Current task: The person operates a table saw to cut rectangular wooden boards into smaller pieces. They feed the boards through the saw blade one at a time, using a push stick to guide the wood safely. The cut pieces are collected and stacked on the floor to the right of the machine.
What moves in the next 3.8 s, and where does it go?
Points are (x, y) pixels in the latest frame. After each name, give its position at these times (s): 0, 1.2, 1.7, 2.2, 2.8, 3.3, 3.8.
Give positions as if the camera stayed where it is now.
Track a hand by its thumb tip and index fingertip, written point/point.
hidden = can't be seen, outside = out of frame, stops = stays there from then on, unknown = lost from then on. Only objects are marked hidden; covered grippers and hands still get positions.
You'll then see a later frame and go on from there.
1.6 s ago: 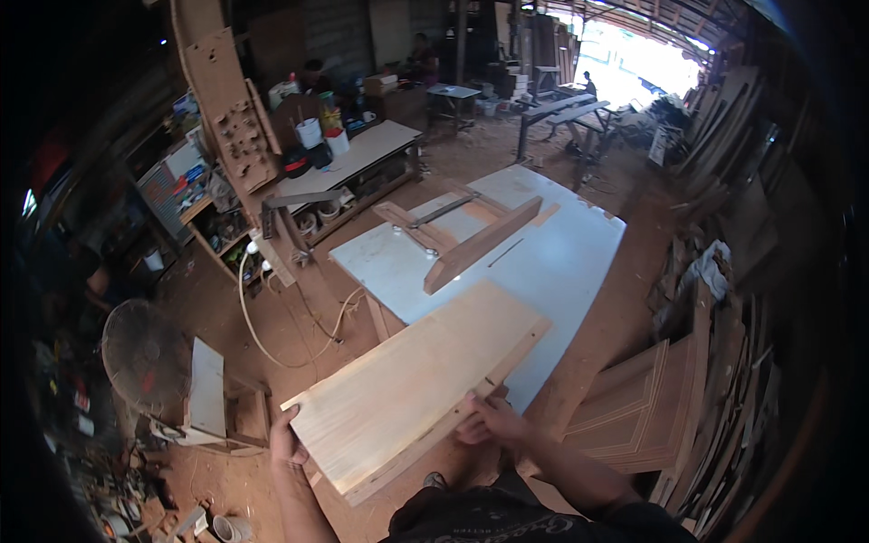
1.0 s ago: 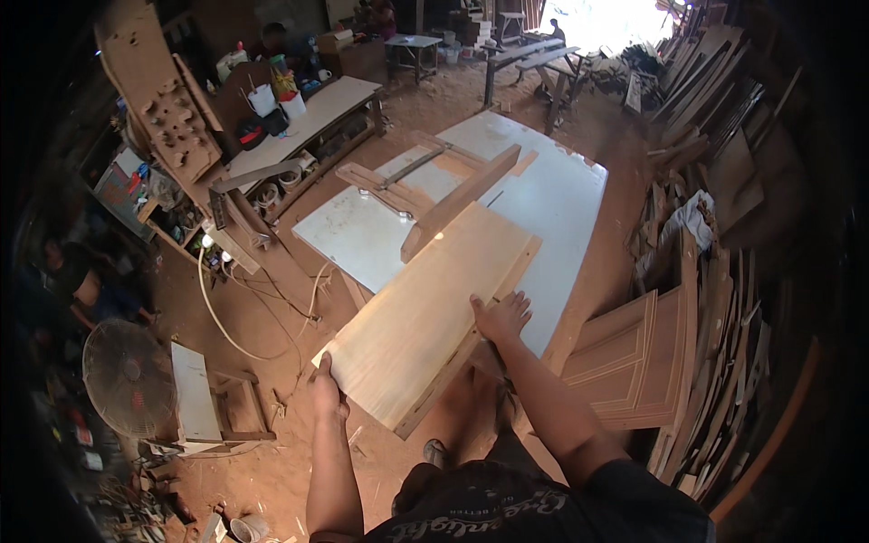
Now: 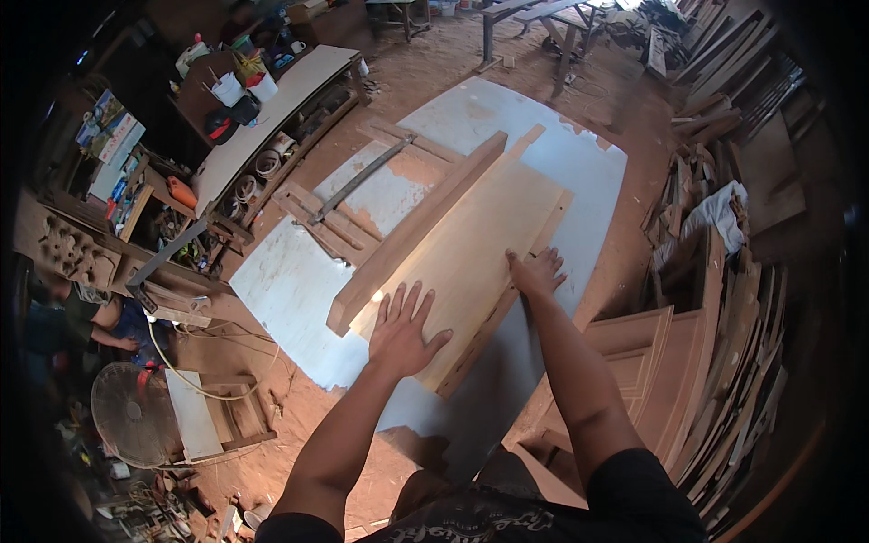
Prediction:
light wooden panel: (468, 261) (564, 240) (457, 370) (359, 400) (426, 330) (475, 254) (529, 197)
left hand: (448, 334)/(429, 291) (572, 331)/(561, 284) (376, 457)/(369, 437) (279, 448)/(289, 435) (387, 411)/(364, 373) (472, 324)/(449, 283) (520, 246)/(498, 214)
right hand: (507, 253)/(551, 250) (598, 294)/(583, 292) (489, 394)/(524, 364) (390, 396)/(444, 368) (458, 318)/(504, 295) (505, 245)/(541, 228) (567, 286)/(587, 276)

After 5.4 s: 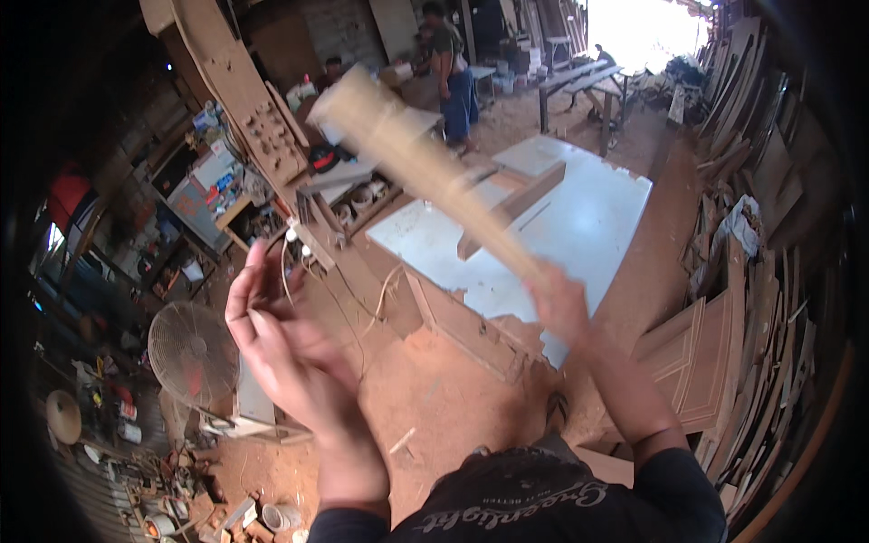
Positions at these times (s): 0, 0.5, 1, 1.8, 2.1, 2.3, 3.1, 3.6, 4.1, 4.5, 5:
light wooden panel: (428, 174) (432, 356) (466, 315) (536, 239) (554, 225) (565, 217) (606, 237) (506, 304) (472, 307) (505, 277) (542, 234)
left hand: (247, 331)/(261, 280) (339, 404)/(342, 394) (383, 359)/(380, 354) (530, 281)/(506, 253) (554, 250)/(530, 228) unknown
right hand: (534, 286)/(540, 266) (498, 370)/(501, 336) (508, 296)/(556, 291) unknown

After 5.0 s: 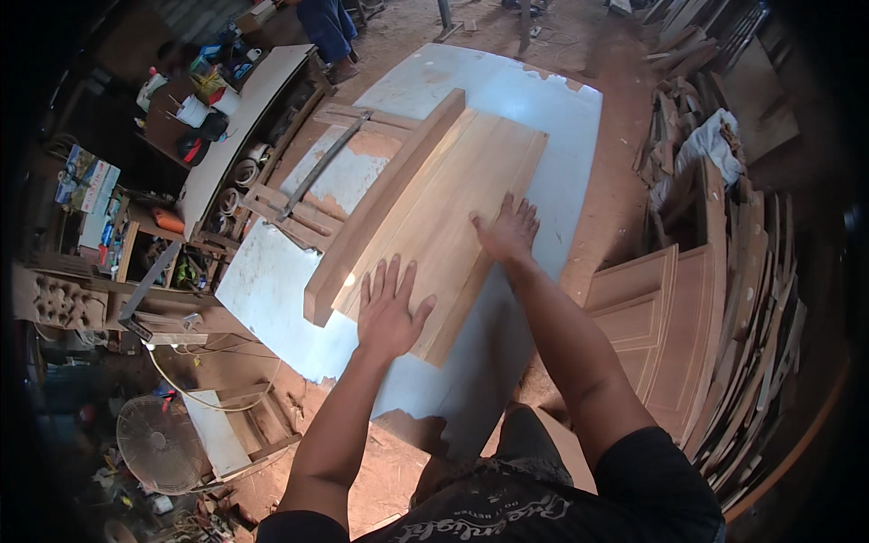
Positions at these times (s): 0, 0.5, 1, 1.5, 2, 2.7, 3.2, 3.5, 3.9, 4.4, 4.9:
light wooden panel: (445, 228) (495, 150) (545, 194) (501, 326) (488, 331) (512, 407) (540, 357) (470, 383) (474, 378) (473, 372) (474, 362)
long thin wood strip: hidden hidden hidden hidden (508, 300) (732, 506) hidden hidden hidden hidden hidden
left hand: (432, 300)/(410, 263) (486, 193)/(465, 168) (549, 265)/(523, 229) (440, 406)/(410, 384) (441, 387)/(420, 365) (540, 497)/(573, 482) (505, 452)/(511, 431) (406, 457)/(391, 438) (406, 443)/(379, 421) (414, 435)/(390, 418) (410, 432)/(401, 433)
right hand: (473, 216)/(513, 193) (522, 229)/(550, 212) (565, 265)/(575, 253) (518, 412)/(550, 390) (517, 384)/(532, 360) (654, 513)/(679, 500) (628, 436)/(623, 423) (496, 433)/(502, 416) (497, 433)/(524, 413) (508, 405)/(525, 384) (502, 403)/(519, 379)

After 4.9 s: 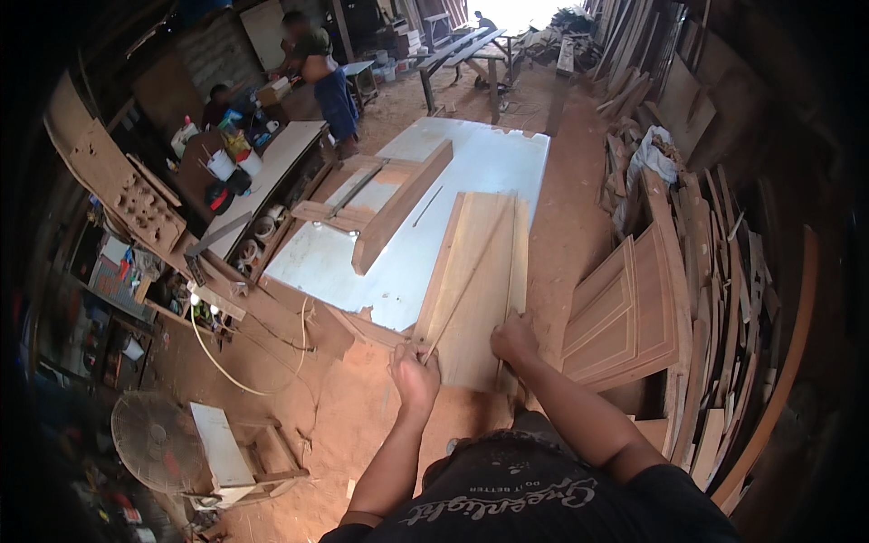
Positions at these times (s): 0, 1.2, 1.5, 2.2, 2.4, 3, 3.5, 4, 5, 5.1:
light wooden panel: (475, 288) (474, 311) (486, 308) (493, 268) (497, 251) (516, 227) (537, 229) (489, 302) (510, 223) (511, 220)
left hand: (431, 352)/(424, 353) (441, 397)/(459, 346) (432, 327)/(423, 299) (454, 252)/(438, 233) (462, 237)/(445, 219) unknown
right hand: (503, 330)/(513, 316) (606, 319)/(613, 324) (605, 305)/(620, 308) (597, 286)/(607, 286) (599, 271)/(610, 274) (602, 235)/(609, 239) (639, 261)/(652, 256) (615, 330)/(609, 320) (604, 261)/(606, 259) (604, 257)/(605, 255)

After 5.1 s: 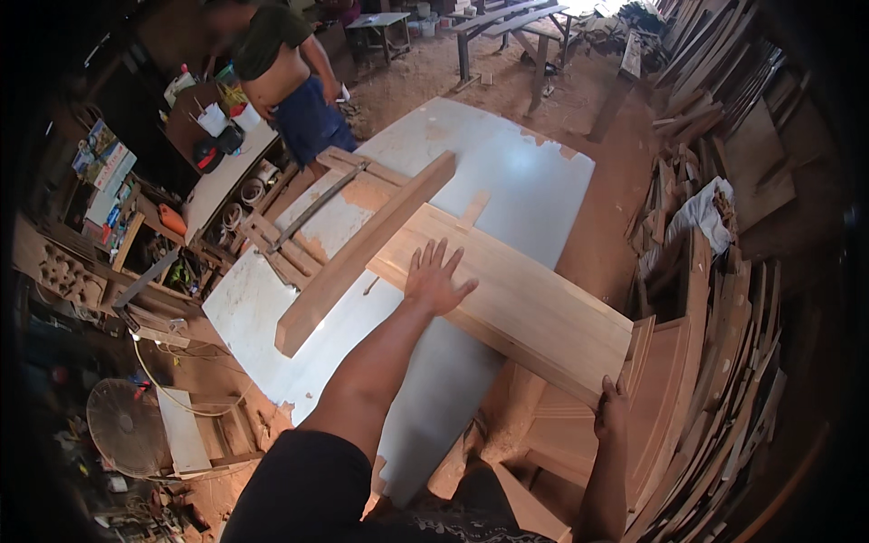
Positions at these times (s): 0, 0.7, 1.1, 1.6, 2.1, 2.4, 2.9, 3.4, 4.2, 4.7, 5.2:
light wooden panel: (505, 295) (637, 380) (475, 339) (395, 476) (393, 478) (421, 423) (454, 369) (487, 314) (513, 364) (472, 434) (432, 410)
left hand: (475, 282)/(459, 247) (591, 395)/(616, 371) (468, 483)/(470, 480) (391, 514)/(387, 507) (392, 457)/(377, 404) (412, 419)/(395, 364) (445, 368)/(429, 320) (477, 319)/(461, 276) (506, 365)/(493, 316) (400, 491)/(346, 447) (407, 390)/(388, 341)
right hand: (607, 377)/(610, 364) (743, 497)/(739, 463) (572, 475)/(564, 453) (545, 508)/(560, 497) unknown

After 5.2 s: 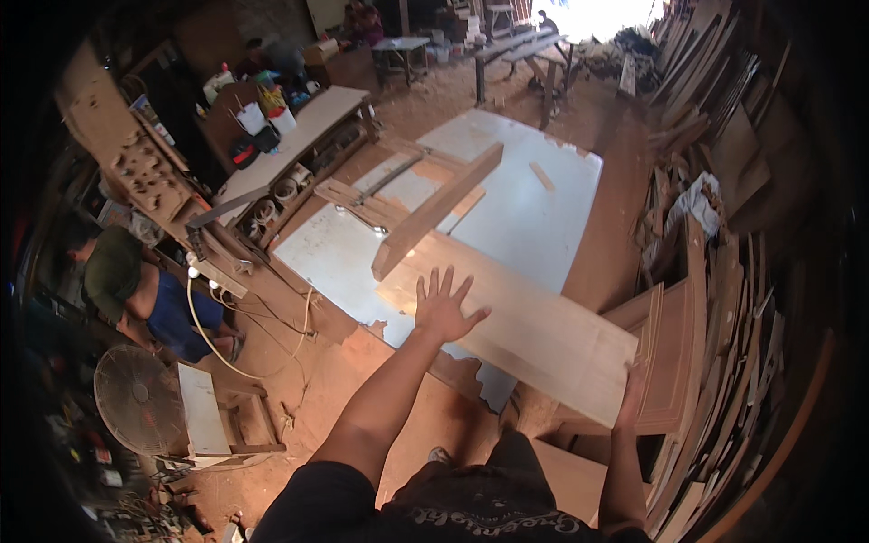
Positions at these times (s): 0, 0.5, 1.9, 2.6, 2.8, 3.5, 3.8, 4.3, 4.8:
light wooden panel: (513, 323) (534, 297) (688, 368) (635, 425) (654, 418) (611, 358) (613, 372) stops
plain rectangular wooden board: (568, 478) (568, 478) (568, 478) (568, 478) (568, 478) (568, 478) (568, 478) (572, 480) (568, 452)
right hand: (634, 364)/(631, 352) (636, 323)/(640, 331) (770, 359)/(760, 376) (749, 459)/(734, 461) (753, 444)/(741, 451) (603, 386)/(599, 384) (588, 456)/(587, 448) (570, 504)/(596, 509) (558, 474)/(570, 468)

